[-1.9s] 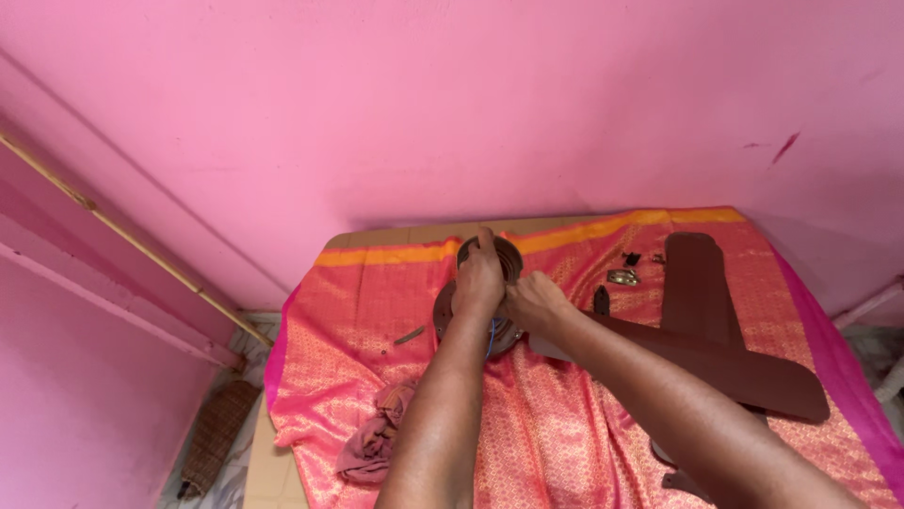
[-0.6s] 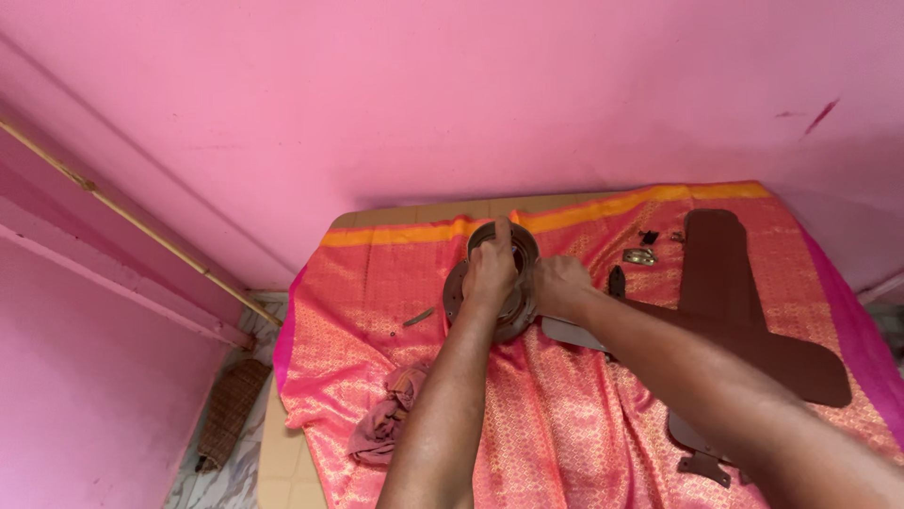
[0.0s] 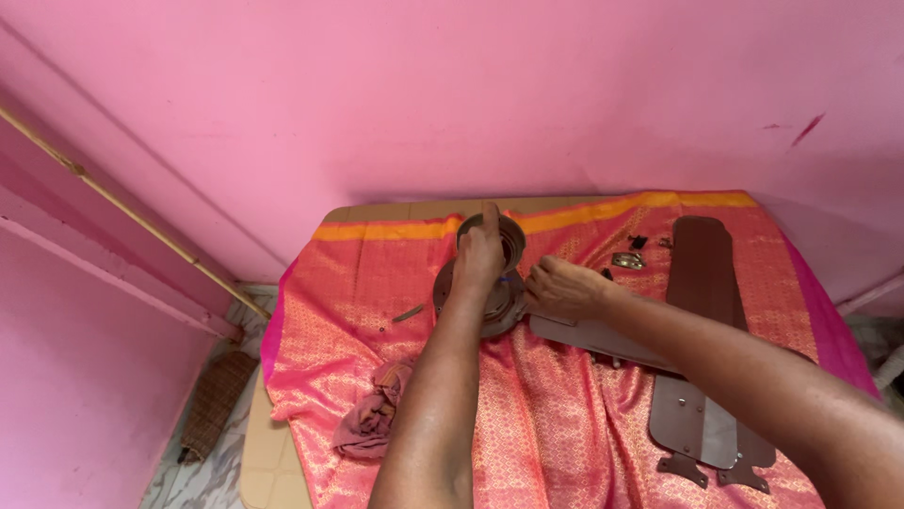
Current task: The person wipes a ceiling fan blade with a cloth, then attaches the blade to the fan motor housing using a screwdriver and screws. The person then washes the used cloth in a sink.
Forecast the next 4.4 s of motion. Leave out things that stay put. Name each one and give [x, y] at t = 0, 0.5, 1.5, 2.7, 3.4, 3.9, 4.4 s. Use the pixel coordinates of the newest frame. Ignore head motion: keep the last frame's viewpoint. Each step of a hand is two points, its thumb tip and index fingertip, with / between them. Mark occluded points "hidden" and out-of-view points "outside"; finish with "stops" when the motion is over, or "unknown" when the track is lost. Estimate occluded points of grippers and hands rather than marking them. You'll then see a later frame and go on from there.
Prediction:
brown fan blade: [675, 348] [660, 341] [656, 349] [666, 350] [665, 351] stops
right hand: [549, 300]/[537, 286] [534, 295]/[542, 287] [554, 295]/[565, 294] [533, 291]/[545, 292] [533, 290]/[544, 291] [536, 304]/[546, 296] [532, 303]/[539, 298]

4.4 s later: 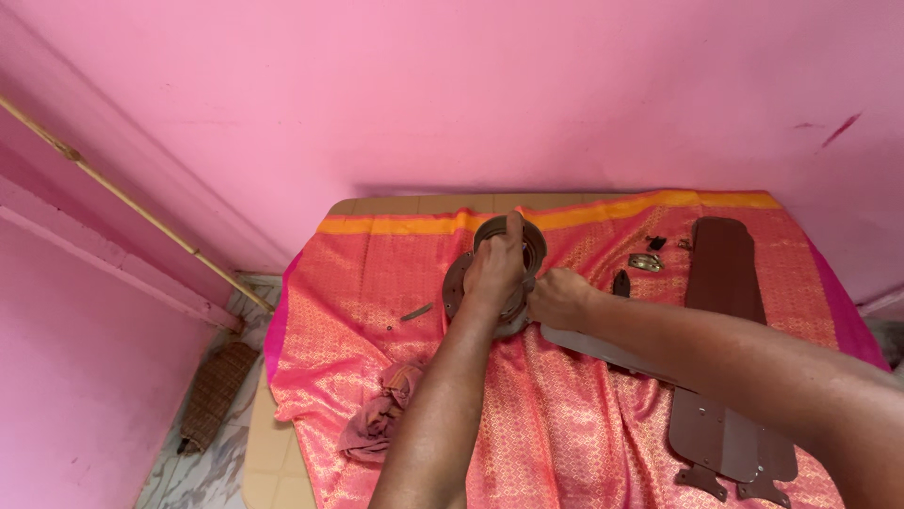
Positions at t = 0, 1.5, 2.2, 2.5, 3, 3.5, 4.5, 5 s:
green-handled screwdriver: [533, 308] [581, 259] [586, 252] [585, 250] [571, 239] [569, 237] [557, 236] [556, 237]
brown fan motor housing: [494, 284] [511, 284] stops
brown fan blade: [686, 370] [701, 353] [694, 351] [686, 351] stops
left hand: [514, 243]/[511, 215] [529, 225]/[510, 210] [514, 223]/[505, 218] [506, 228]/[497, 220] [508, 223]/[499, 219] [509, 225]/[499, 217] stops
right hand: [551, 311]/[558, 306] [601, 245]/[590, 240] [581, 264]/[577, 239] [580, 262]/[584, 252] [562, 250]/[574, 239] [556, 249]/[567, 244] [549, 248]/[560, 240] [546, 248]/[565, 243]

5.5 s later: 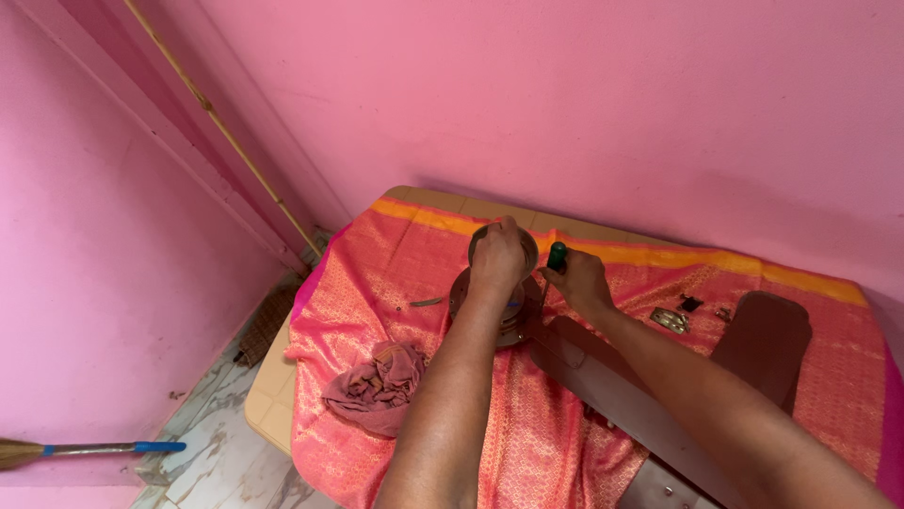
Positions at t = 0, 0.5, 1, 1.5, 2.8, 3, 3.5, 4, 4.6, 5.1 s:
left hand: [512, 240]/[505, 229] [514, 240]/[506, 229] [542, 245]/[534, 232] [542, 260]/[540, 243] [536, 254]/[542, 242] [535, 256]/[542, 251] [533, 258]/[544, 245] [529, 263]/[540, 248] [530, 265]/[536, 258] [534, 268]/[544, 252]
right hand: [540, 273]/[562, 273] [540, 272]/[559, 271] [534, 279]/[546, 265] [533, 281]/[543, 265] [529, 267]/[542, 251] [532, 271]/[542, 259] stops

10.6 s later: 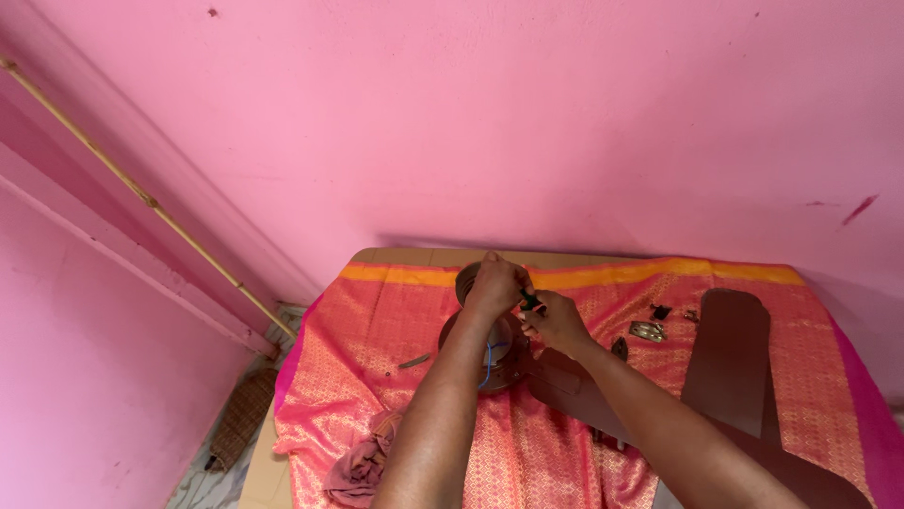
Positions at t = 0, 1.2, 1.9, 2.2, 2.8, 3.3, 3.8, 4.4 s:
green-handled screwdriver: [528, 304] [524, 309] [523, 304] [529, 301] [539, 325] [527, 337] [541, 337] [537, 334]
brown fan motor housing: [486, 336] [487, 335] [482, 331] [480, 331] [479, 341] [474, 337] [468, 331] [466, 332]
brown fan blade: [678, 436] [678, 436] [678, 436] [666, 433] [663, 441] [655, 439] [648, 434] [660, 438]
left hand: [519, 293]/[525, 290] [524, 304]/[523, 291] [520, 294]/[525, 278] [524, 296]/[526, 276] [505, 280]/[506, 250] [508, 258]/[518, 265] [505, 250]/[513, 256] [499, 251]/[509, 258]
right hand: [519, 314]/[523, 308] [512, 314]/[517, 302] [516, 310]/[521, 295] [517, 307]/[528, 288] [547, 317]/[544, 312] [536, 331]/[545, 327] [557, 334]/[562, 333] [549, 330]/[548, 324]

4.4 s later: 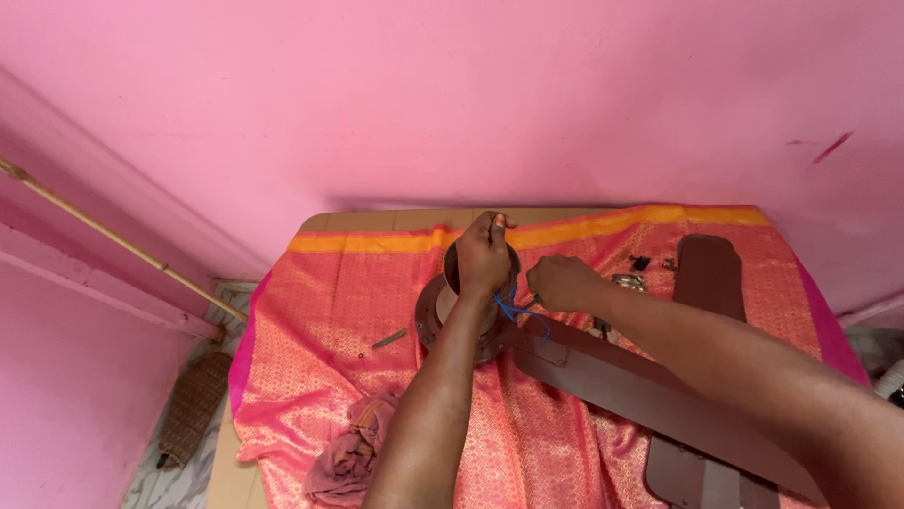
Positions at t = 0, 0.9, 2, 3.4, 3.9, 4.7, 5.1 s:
brown fan blade: [660, 396] [660, 396] [660, 396] [660, 396] [660, 396] [664, 376] [664, 373]

